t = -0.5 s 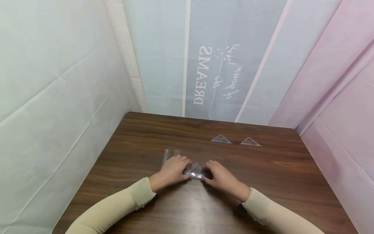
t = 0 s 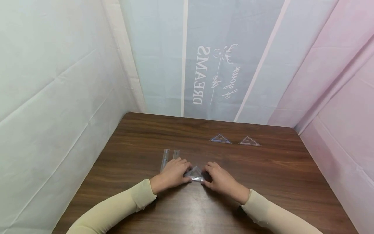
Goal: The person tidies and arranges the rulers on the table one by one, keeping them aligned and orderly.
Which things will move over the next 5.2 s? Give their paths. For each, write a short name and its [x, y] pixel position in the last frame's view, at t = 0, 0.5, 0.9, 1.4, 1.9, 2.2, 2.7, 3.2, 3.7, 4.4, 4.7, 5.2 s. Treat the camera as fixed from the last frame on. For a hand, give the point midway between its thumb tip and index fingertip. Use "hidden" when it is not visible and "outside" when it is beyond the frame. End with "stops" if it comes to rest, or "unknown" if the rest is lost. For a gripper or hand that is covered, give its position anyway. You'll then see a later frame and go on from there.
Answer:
left hand: [194, 176] [193, 177] [193, 177] [194, 177] [197, 173] [201, 169] [206, 157] [210, 149] [213, 144] [218, 142] stops
right hand: [205, 180] [205, 181] [205, 181] [205, 181] [205, 179] [208, 174] [217, 162] [222, 154] [225, 148] [227, 143] stops

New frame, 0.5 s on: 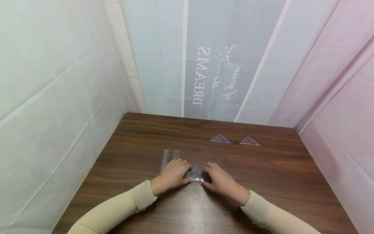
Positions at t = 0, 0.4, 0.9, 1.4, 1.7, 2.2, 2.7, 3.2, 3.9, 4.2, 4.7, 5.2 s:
left hand: [194, 178] [194, 178] [194, 178] [197, 174] [201, 170] [206, 158] [210, 149] [214, 144] [218, 142] stops
right hand: [205, 182] [205, 181] [205, 182] [205, 180] [209, 174] [217, 162] [222, 155] [225, 148] [227, 144] stops

